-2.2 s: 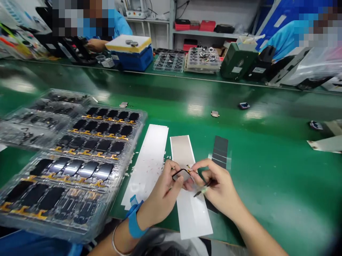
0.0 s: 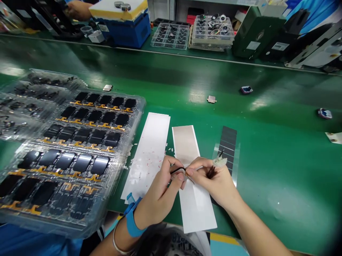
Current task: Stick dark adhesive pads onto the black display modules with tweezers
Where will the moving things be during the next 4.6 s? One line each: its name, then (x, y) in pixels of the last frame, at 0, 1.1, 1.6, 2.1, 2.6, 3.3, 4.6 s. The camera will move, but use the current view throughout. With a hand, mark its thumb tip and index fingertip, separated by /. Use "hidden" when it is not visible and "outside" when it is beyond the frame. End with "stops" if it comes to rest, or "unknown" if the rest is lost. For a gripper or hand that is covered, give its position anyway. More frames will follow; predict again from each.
black tweezers with taped grip: (216, 164) (212, 171) (230, 154) (219, 153) (220, 154) (259, 169) (241, 185)
black display module with orange flex cable: (178, 173) (179, 172) (190, 180) (192, 178) (192, 178) (184, 171) (188, 174)
small beige adhesive pad: hidden hidden hidden hidden (195, 156) (207, 167) (193, 174)
left hand: (181, 170)/(181, 172) (184, 170)/(182, 170) (190, 182)/(196, 176) (189, 182)/(195, 182) (191, 181)/(196, 180) (189, 170)/(189, 169) (187, 169)/(189, 170)
right hand: (186, 170)/(187, 174) (190, 168)/(188, 174) (211, 154)/(208, 158) (202, 156)/(205, 155) (202, 155)/(203, 155) (228, 164)/(236, 165) (212, 177)/(222, 179)

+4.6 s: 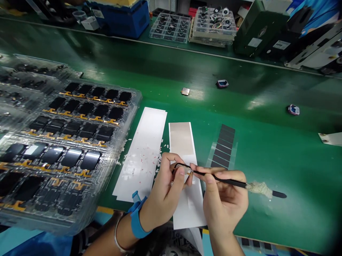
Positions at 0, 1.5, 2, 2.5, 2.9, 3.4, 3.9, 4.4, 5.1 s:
black tweezers with taped grip: (235, 183) (263, 229) (281, 230) (287, 229) (258, 206) (260, 203) (249, 205) (249, 204) (249, 207)
black display module with orange flex cable: (182, 171) (207, 215) (208, 211) (198, 182) (191, 172) (189, 172) (192, 168) stops
small dark adhesive pad: hidden (226, 204) (232, 204) (213, 192) (200, 176) (196, 174) hidden hidden hidden
left hand: (182, 166)/(184, 167) (209, 214)/(213, 218) (210, 211)/(217, 214) (204, 185)/(215, 174) (199, 175)/(208, 166) (193, 172)/(203, 161) (193, 176)/(200, 150) (192, 174)/(199, 150) (191, 173)/(199, 149)
right hand: (207, 174)/(217, 177) (232, 215)/(237, 212) (249, 217)/(261, 220) (240, 202)/(263, 211) (220, 186)/(239, 192) (217, 183)/(234, 188) (210, 182)/(225, 188) (209, 181)/(225, 187) (206, 182)/(222, 189)

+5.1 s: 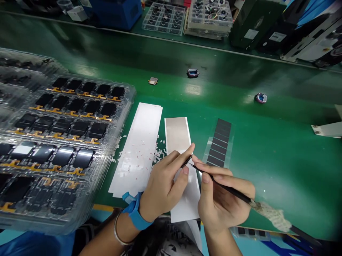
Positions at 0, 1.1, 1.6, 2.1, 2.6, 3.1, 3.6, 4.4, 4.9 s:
black tweezers with taped grip: (243, 198) (211, 160) (223, 110) (229, 85) (211, 166) (199, 183) (188, 184) (191, 138) (212, 153)
black display module with orange flex cable: (186, 161) hidden (202, 112) (218, 85) stops
black display module with orange flex cable: (17, 191) (17, 191) (10, 193) (17, 180) (179, 159) (175, 160) (175, 161) (183, 179) (175, 164)
left hand: (186, 167)/(194, 143) (183, 169)/(186, 134) (10, 193)/(5, 187) (44, 181)/(34, 174) (182, 160)/(175, 160) (183, 161)/(185, 163) (182, 160)/(186, 163) (187, 182)/(189, 182) (181, 165)/(179, 166)
right hand: (201, 176)/(217, 181) (193, 163)/(194, 157) unknown

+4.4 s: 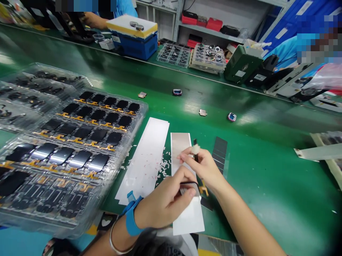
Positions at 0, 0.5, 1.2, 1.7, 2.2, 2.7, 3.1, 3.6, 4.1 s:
black tweezers with taped grip: (196, 151) (214, 165) (212, 173) (208, 167) (213, 157) (207, 157) (217, 157) (232, 184) (233, 186)
black display module with orange flex cable: (189, 188) (183, 173) (184, 172) (184, 171) (187, 183) (187, 183) (187, 180) (188, 173) (190, 173)
small beige adhesive pad: hidden hidden hidden hidden hidden (183, 160) (191, 161) (190, 174) (191, 173)
left hand: (193, 189)/(194, 189) (188, 174)/(186, 175) (187, 173)/(185, 174) (183, 168)/(182, 172) (183, 185)/(189, 184) (179, 187)/(188, 178) (182, 183)/(188, 180) (184, 166)/(186, 170) (185, 167)/(188, 170)
right hand: (180, 157)/(180, 163) (192, 171)/(191, 179) (189, 172)/(190, 178) (197, 167)/(194, 172) (206, 154)/(198, 161) (194, 158)/(196, 159) (207, 158)/(209, 158) (214, 179)/(220, 179) (213, 179)/(219, 180)

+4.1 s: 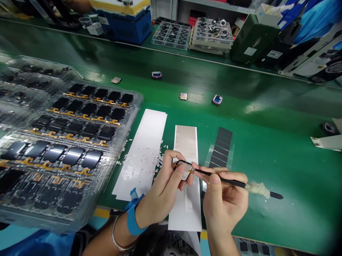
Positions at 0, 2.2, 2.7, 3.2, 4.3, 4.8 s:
black tweezers with taped grip: (236, 183) (268, 181) hidden hidden (148, 237) (185, 196)
black display module with orange flex cable: (9, 181) hidden (14, 172) (63, 163) hidden hidden
right hand: (213, 175)/(220, 176) (238, 176)/(243, 173) unknown

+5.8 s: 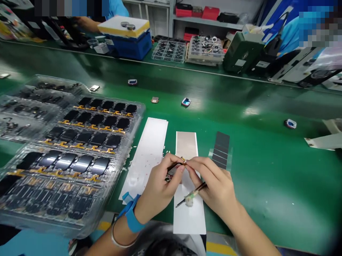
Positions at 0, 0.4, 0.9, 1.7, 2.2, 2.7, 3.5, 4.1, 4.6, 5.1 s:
black tweezers with taped grip: (193, 193) (192, 196) (200, 183) (206, 159) (208, 160) (209, 168) (207, 166) (207, 157) stops
black display module with orange flex cable: (175, 168) (176, 171) (178, 174) (176, 171) (178, 171) (179, 171) (179, 170) (177, 164) stops
left hand: (183, 166)/(183, 168) (183, 170)/(186, 170) (185, 174)/(188, 175) (182, 170)/(181, 168) (183, 171)/(180, 172) (183, 171)/(181, 169) (184, 170)/(181, 170) (181, 164)/(181, 167) (178, 162)/(178, 166) (179, 163)/(178, 165)
right hand: (191, 169)/(185, 164) (194, 173)/(187, 165) (192, 165)/(190, 166) (185, 166)/(185, 173) (186, 167)/(186, 176) (185, 167)/(185, 171) (187, 165)/(186, 173) (192, 159)/(196, 157) (193, 159)/(196, 156) (192, 160)/(194, 160)

